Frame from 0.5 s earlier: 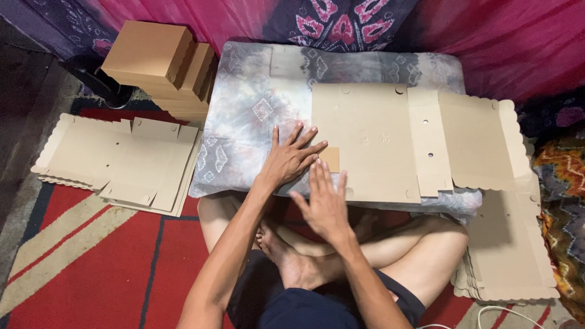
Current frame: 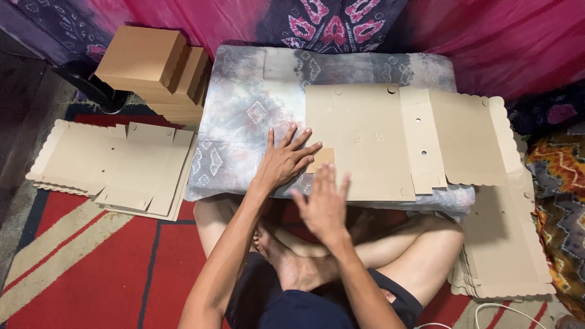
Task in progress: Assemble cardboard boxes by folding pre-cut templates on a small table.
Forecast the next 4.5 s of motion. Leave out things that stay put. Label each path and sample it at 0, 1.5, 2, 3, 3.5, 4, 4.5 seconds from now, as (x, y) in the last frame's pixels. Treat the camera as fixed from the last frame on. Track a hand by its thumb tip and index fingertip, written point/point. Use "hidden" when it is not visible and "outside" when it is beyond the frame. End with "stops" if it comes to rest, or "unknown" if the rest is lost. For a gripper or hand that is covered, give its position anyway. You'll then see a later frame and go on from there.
flat pre-cut cardboard box template: (408, 141) (389, 144) (387, 146) (390, 145) stops
left hand: (313, 158)/(321, 146) (301, 183)/(298, 180) (314, 160)/(305, 165) (317, 166)/(325, 155) (326, 162)/(332, 146) stops
right hand: (291, 190)/(317, 169) (366, 178)/(362, 168) (378, 184)/(383, 172) (363, 184)/(378, 170) (307, 191)/(327, 171) (298, 194)/(322, 174) (286, 196)/(310, 174)

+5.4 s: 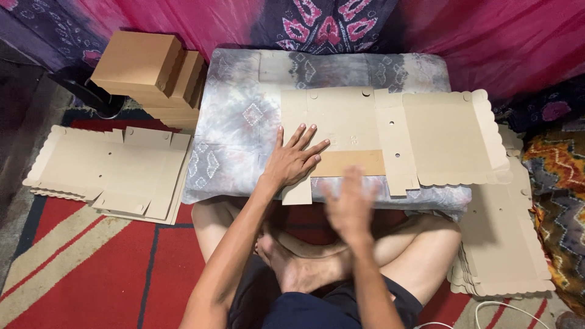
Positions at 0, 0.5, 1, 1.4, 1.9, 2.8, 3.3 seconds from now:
right hand: (324, 183)/(344, 170) (340, 180)/(367, 167) (350, 179)/(373, 166) (312, 188)/(331, 170) (297, 195)/(313, 173) (289, 191)/(310, 170) (286, 193)/(306, 173)

